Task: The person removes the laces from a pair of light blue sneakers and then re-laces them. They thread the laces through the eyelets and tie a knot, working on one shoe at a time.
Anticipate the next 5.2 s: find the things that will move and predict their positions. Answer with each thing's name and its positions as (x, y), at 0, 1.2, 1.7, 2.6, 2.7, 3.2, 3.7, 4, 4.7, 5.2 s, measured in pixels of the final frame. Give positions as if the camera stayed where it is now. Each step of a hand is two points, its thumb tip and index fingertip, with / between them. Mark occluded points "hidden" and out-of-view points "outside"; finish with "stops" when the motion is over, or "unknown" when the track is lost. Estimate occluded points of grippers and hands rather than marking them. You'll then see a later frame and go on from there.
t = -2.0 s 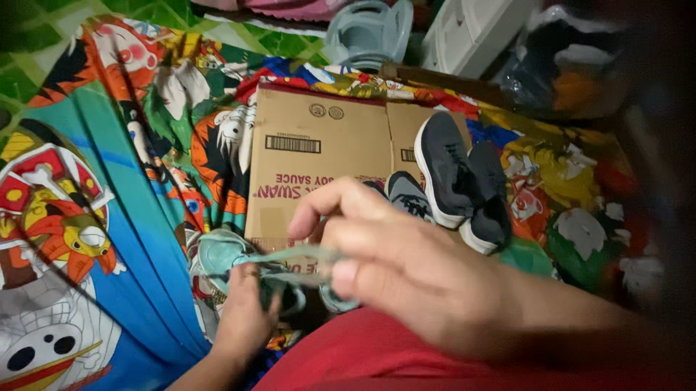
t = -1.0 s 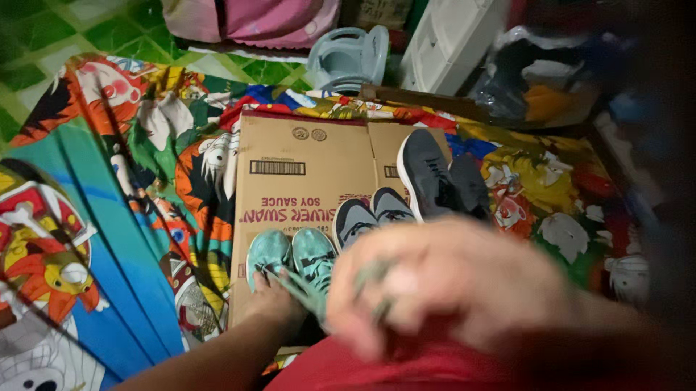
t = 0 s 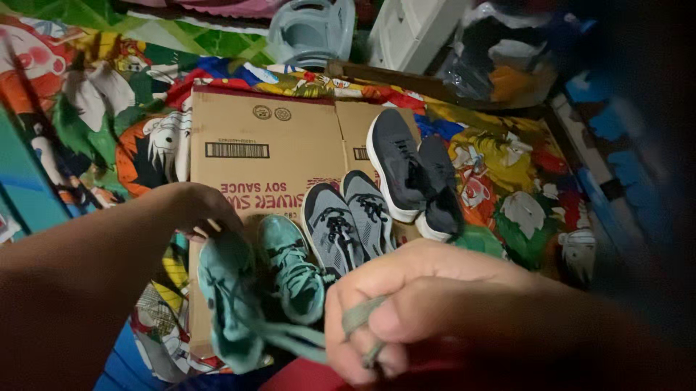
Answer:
light blue sneaker: (229, 299) (224, 320) (226, 316) (230, 284) (238, 281) (228, 281) (219, 307) (237, 282) (241, 279) (231, 282)
light blue shoelace: (304, 339) (282, 349) (278, 317) (272, 375) (294, 368) (397, 386) (233, 343) (276, 332) (254, 277) (231, 263)
left hand: (238, 235)/(236, 234) (196, 271)/(182, 253) (228, 238)/(221, 233) (276, 300)/(254, 283) (283, 302)/(252, 274) (251, 291)/(239, 277) (247, 271)/(245, 281) (217, 303)/(217, 302) (234, 265)/(230, 272) (189, 278)/(193, 287)
right hand: (388, 333)/(379, 383) (360, 368)/outside (368, 331)/(335, 358) (434, 338)/(394, 386) (472, 316)/(461, 364) unknown

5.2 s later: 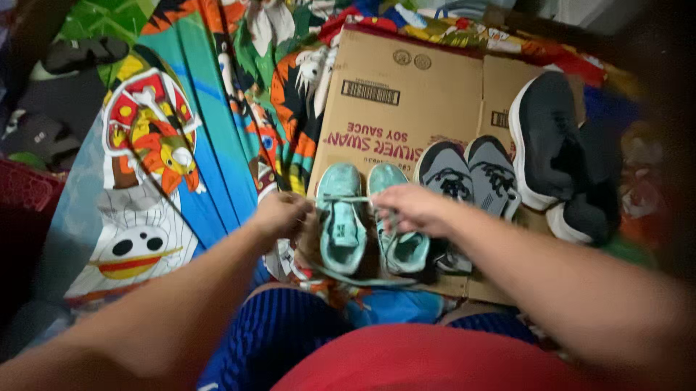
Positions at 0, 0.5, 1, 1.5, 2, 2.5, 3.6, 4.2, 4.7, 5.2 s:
light blue shoelace: (346, 201) (378, 196) (372, 200) (355, 197) (337, 203) (332, 204) (338, 202) (304, 215) (307, 238) (296, 230)
left hand: (308, 202)/(309, 210) (275, 202)/(282, 194) (353, 210)/(345, 212) (342, 213)/(342, 207) (342, 217)/(336, 217) (342, 216)/(339, 217) (343, 214)/(341, 217) (181, 354)/(168, 370) outside (229, 280)/(230, 273)
right hand: (375, 199)/(379, 209) (528, 193)/(526, 189) (602, 205)/(611, 214) (574, 83)/(555, 85) (378, 200)/(378, 193) (362, 211)/(367, 209) (349, 222)/(361, 204) (356, 216)/(369, 211) (355, 209)/(367, 205) (350, 209)/(355, 205)

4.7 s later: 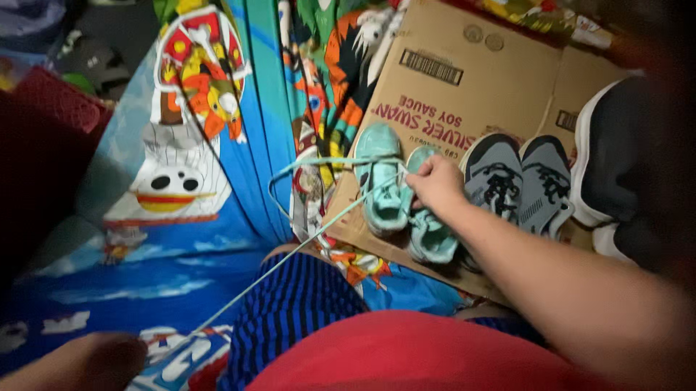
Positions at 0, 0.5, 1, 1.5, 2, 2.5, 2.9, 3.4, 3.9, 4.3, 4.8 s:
light blue sneaker: (382, 179) (383, 180) (389, 177) (388, 174) (401, 161) (398, 161) (389, 166) stops
light blue shoelace: (343, 201) (342, 188) (348, 159) (350, 153) (383, 145) (357, 143) (323, 158) (332, 157) (367, 149) stops
left hand: (106, 360)/(104, 355) (271, 223)/(272, 216) (404, 169)/(406, 172) (403, 172)/(398, 174) (360, 147)/(362, 127) (258, 150)/(253, 151) (119, 185)/(117, 189) (227, 195)/(234, 198) (361, 154)/(364, 154) (347, 158)/(349, 163) (354, 151)/(359, 146)
right hand: (406, 179)/(418, 178) (401, 178)/(406, 174) (414, 170)/(414, 170) (416, 169)/(416, 163) (422, 163)/(427, 155) (423, 168)/(429, 158) (411, 168)/(420, 158) (376, 163)/(380, 168) (381, 170)/(381, 170) stops

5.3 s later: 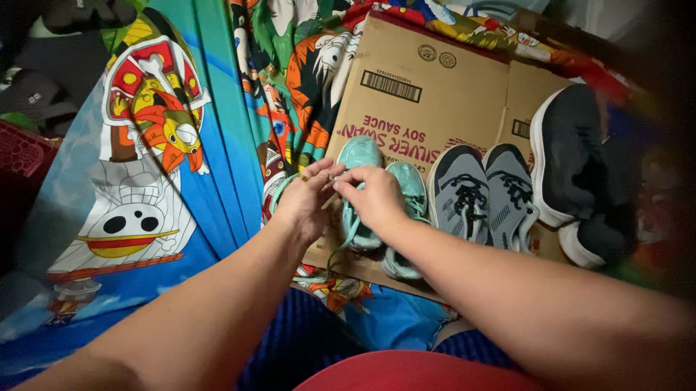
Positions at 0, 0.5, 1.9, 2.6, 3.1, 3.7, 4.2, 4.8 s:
light blue shoelace: (335, 179) (328, 173) (332, 171) (392, 196) (406, 203) (375, 195) (383, 190) (390, 198)
left hand: (327, 170)/(331, 163) (335, 191)/(335, 197) (349, 189)/(342, 187) (329, 185)/(302, 159) (351, 186)/(339, 169) (350, 193)/(343, 191) (208, 166)/(209, 166) (392, 208)/(375, 195)
right hand: (337, 187)/(341, 185) (353, 193)/(354, 191) (358, 194)/(357, 195) (584, 240)/(586, 243) (623, 265)/(634, 256) (417, 217)/(420, 212) (582, 223)/(573, 229) (594, 269)/(593, 264)

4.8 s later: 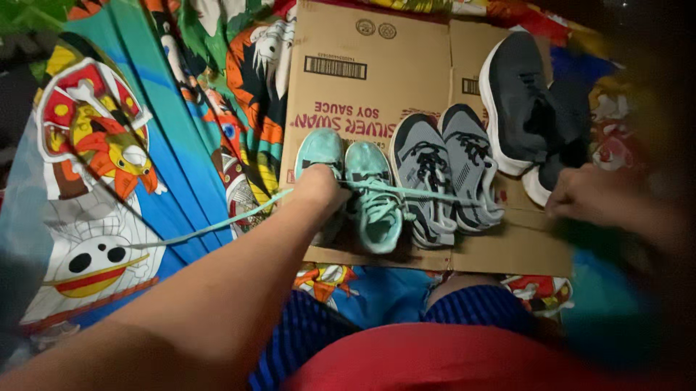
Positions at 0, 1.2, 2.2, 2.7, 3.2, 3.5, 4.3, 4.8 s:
light blue sneaker: (321, 182) (301, 189) (301, 188) (300, 187) (300, 187) (299, 198) (304, 198) (305, 197)
light blue shoelace: (348, 186) (304, 180) (307, 179) (307, 177) (310, 175) (308, 186) (295, 204) (253, 210)
left hand: (347, 196)/(329, 186) (323, 196)/(320, 196) (319, 188)/(321, 194) (319, 189)/(320, 193) (315, 189)/(314, 194) (305, 209)/(305, 212) (263, 219)/(260, 186) (40, 289)/(54, 287)
right hand: (551, 214)/(550, 209) (331, 181)/(335, 177) (334, 178)/(338, 174) (333, 178)/(336, 174) (320, 188)/(327, 192) (323, 206)/(336, 204) (308, 203)/(314, 194) (300, 231)/(303, 209)

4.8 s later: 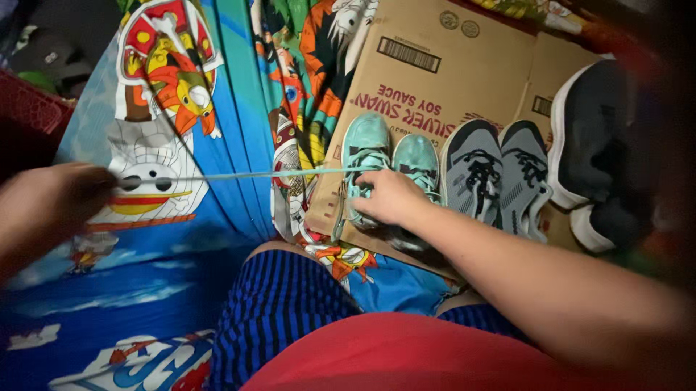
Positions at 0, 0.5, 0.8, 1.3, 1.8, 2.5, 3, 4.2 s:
light blue shoelace: (310, 172) (305, 196) (331, 177) (353, 160) (357, 159) (362, 158) (391, 178) (392, 174)
left hand: (114, 191)/(124, 193) (180, 201)/(198, 202) (277, 178)/(280, 175) (342, 165)/(340, 162) (351, 170)/(350, 172) (363, 170)/(352, 169) (345, 173)/(326, 160) (295, 164)/(294, 173)
right hand: (353, 204)/(359, 184) (350, 199)/(353, 182) (360, 196)/(358, 172) (363, 191)/(360, 170) (365, 189)/(360, 170) (367, 175)/(364, 177) (564, 193)/(566, 207) (544, 180)/(541, 190)

